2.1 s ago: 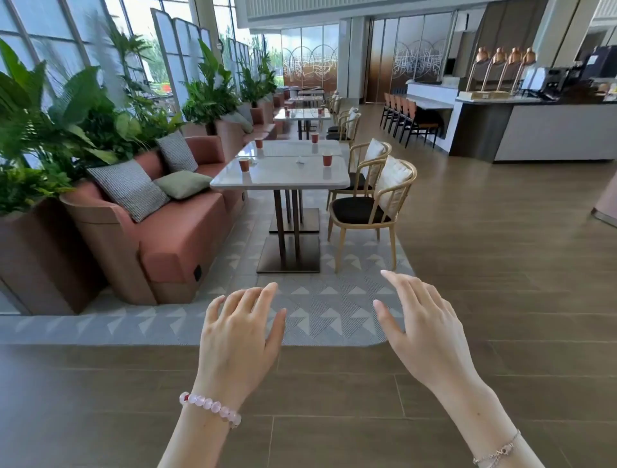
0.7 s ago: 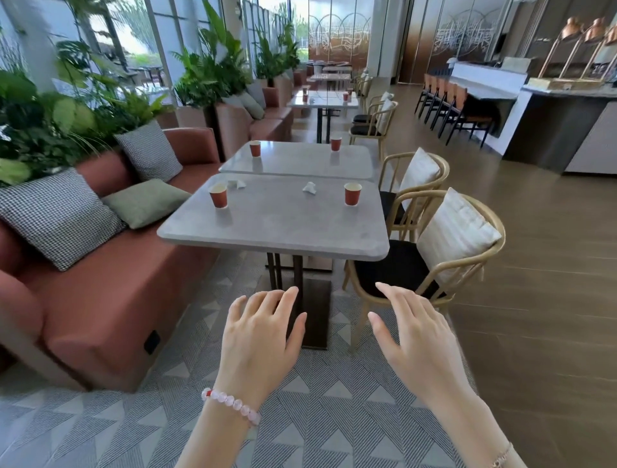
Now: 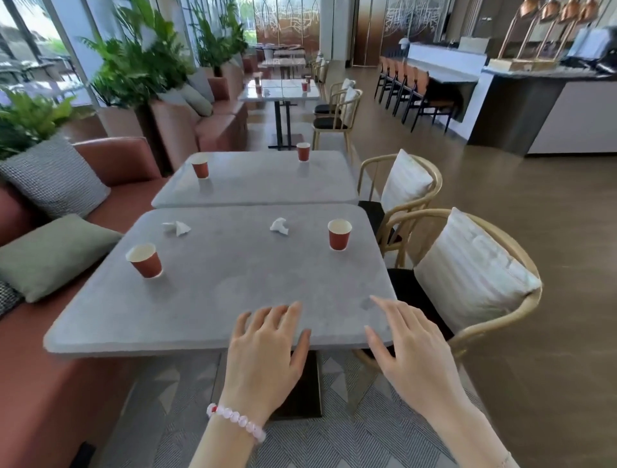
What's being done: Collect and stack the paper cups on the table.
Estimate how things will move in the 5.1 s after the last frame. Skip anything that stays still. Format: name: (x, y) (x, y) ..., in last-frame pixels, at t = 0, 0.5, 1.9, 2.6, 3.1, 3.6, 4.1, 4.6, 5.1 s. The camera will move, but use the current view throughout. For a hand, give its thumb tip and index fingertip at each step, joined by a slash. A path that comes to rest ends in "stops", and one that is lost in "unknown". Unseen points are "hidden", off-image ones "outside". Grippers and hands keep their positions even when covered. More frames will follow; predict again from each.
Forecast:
red paper cup: (339, 234) (339, 234) (339, 234) (339, 230) (340, 231) (325, 222) (274, 228) (218, 235) (187, 242)
left hand: (305, 333)/(297, 309) (321, 262)/(314, 249) (312, 234)/(308, 235) (301, 234)/(296, 238) (300, 231)/(295, 236) (283, 228)/(278, 229) (225, 244)/(216, 239) (170, 254)/(160, 246) (148, 264)/(142, 261)
right hand: (365, 334)/(372, 304) (355, 254)/(359, 239) (345, 245)/(352, 237) (329, 239)/(341, 225) (329, 241)/(342, 225) (315, 235)/(326, 214) (267, 246)/(274, 223) (211, 252)/(217, 230) (177, 257)/(188, 238)

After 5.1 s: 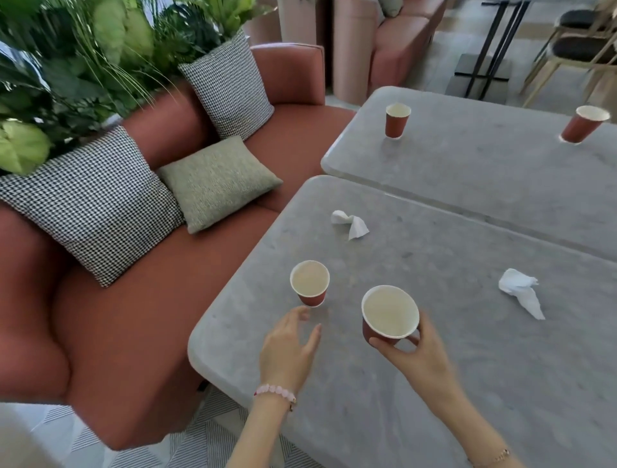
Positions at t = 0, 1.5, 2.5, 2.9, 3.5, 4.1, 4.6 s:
red paper cup: (389, 317) (413, 320) (472, 386) (505, 399) outside outside hidden
red paper cup: (310, 283) (362, 260) (487, 376) (501, 384) outside outside hidden
left hand: (319, 324)/(310, 308) (386, 290)/(356, 251) (513, 427)/(474, 346) (527, 440)/(487, 348) (591, 430)/(553, 360) outside unknown
right hand: (368, 344)/(391, 309) (394, 342)/(416, 309) (450, 405)/(477, 363) (476, 415)/(509, 373) (614, 464)/outside outside unknown

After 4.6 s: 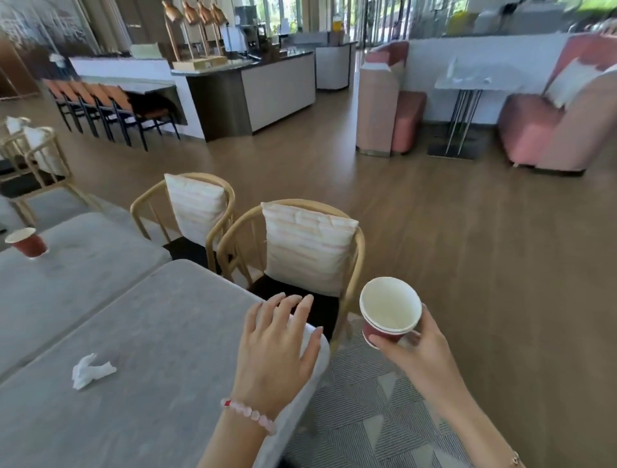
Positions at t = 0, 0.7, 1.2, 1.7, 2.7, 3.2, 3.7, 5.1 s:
red paper cup: (388, 317) (537, 221) (515, 157) (461, 122) (330, 93) (269, 91) (211, 89) (24, 128)
red paper cup: (389, 308) (541, 214) (518, 152) (461, 118) (329, 90) (267, 89) (209, 87) (18, 127)
left hand: (317, 327)/(309, 303) (479, 208)/(464, 199) (468, 149)/(459, 146) (433, 116)/(424, 115) (318, 95)/(311, 96) (260, 92)/(253, 95) (207, 90)/(199, 93) (35, 124)/(28, 131)
right hand: (368, 340)/(390, 300) (518, 235)/(541, 212) (503, 167)/(519, 150) (454, 128)/(463, 116) (329, 98)/(329, 89) (270, 96)/(267, 88) (214, 93)/(207, 86) (36, 131)/(16, 127)

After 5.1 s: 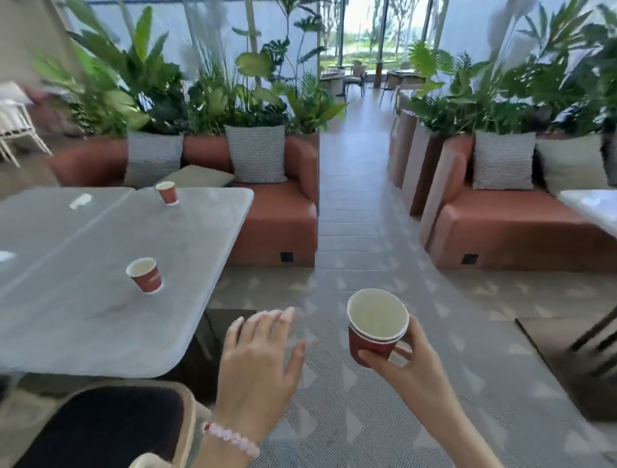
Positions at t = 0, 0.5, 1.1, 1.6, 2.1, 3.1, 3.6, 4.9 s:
red paper cup: (375, 333) (291, 228) (221, 193) (184, 193) (171, 209) (168, 217) (169, 216) (165, 207)
red paper cup: (377, 320) (291, 221) (219, 188) (180, 190) (166, 207) (163, 215) (164, 214) (161, 205)
red paper cup: (146, 276) (146, 276) (146, 276) (146, 276) (146, 276) (144, 275) (135, 262) (156, 194)
left hand: (301, 340)/(290, 317) (252, 233)/(246, 230) (200, 204)/(191, 205) (174, 200)/(163, 207) (168, 218)/(155, 226) (161, 266)/(129, 288) (150, 257)/(127, 262) (170, 195)/(144, 198)
right hand: (356, 359)/(380, 315) (283, 244)/(293, 218) (219, 204)/(219, 187) (188, 201)/(180, 190) (181, 216)/(166, 205) (176, 224)/(162, 212) (176, 224)/(163, 211) (169, 214)/(158, 202)

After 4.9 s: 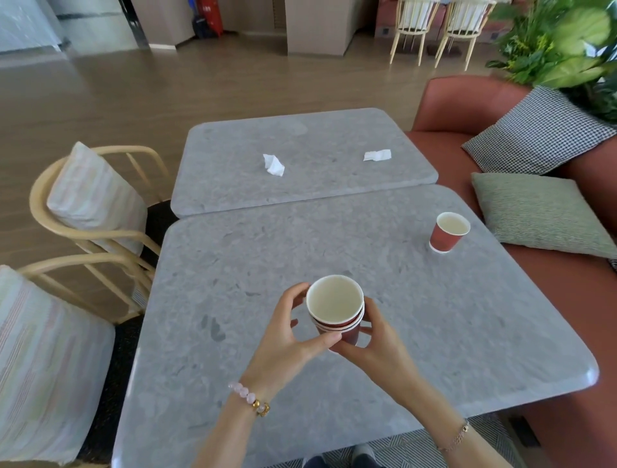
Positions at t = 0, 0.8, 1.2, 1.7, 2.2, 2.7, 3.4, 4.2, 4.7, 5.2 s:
red paper cup: (337, 321) (393, 317) (451, 303) (534, 267) (522, 254) (516, 249) (509, 251) (501, 266) (509, 259) (514, 262)
red paper cup: (336, 313) (394, 309) (454, 295) (534, 260) (522, 249) (515, 245) (508, 245) (501, 259) (509, 253) (514, 256)
red paper cup: (335, 303) (396, 300) (459, 285) (542, 250) (529, 238) (521, 234) (516, 234) (508, 249) (517, 245) (522, 248)
red paper cup: (448, 233) (448, 233) (448, 233) (448, 233) (448, 233) (446, 227) (511, 185) (519, 234) (508, 241) (513, 244)
left hand: (343, 337)/(318, 286) (331, 297)/(328, 281) (386, 289)/(379, 275) (456, 276)/(455, 260) (457, 254)/(420, 234) (467, 234)/(440, 225) (532, 205)/(503, 177) (536, 257)/(507, 226) (495, 231)/(475, 210) (469, 239)/(450, 226)
right hand: (324, 341)/(342, 302) (376, 335)/(404, 301) (433, 318)/(462, 289) (519, 282)/(541, 252) (513, 268)/(526, 241) (508, 262)/(520, 238) (499, 265)/(514, 238) (492, 275)/(502, 246) (496, 276)/(516, 245) (500, 280)/(520, 246)

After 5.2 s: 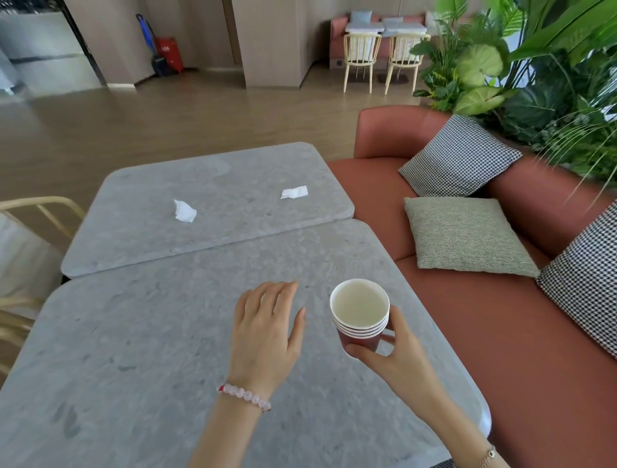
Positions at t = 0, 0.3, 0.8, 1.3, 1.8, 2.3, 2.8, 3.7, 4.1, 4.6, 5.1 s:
red paper cup: (360, 326) (349, 329) (319, 341) (323, 345) (314, 388) outside hidden hidden hidden hidden outside
red paper cup: (360, 318) (349, 321) (319, 332) (322, 336) (309, 377) outside hidden hidden hidden hidden outside
red paper cup: (360, 312) (349, 313) (320, 325) (320, 328) (306, 368) outside hidden hidden hidden hidden outside
red paper cup: (360, 304) (349, 305) (320, 316) (318, 319) (301, 358) outside hidden hidden hidden hidden outside
left hand: (300, 308)/(292, 290) (279, 315)/(273, 299) (243, 337)/(236, 316) (239, 381)/(221, 356) outside/(183, 455) outside unknown
right hand: (345, 348)/(366, 307) (333, 353)/(355, 311) (304, 366)/(326, 321) (310, 378)/(325, 323) (308, 430)/(310, 366) outside unknown

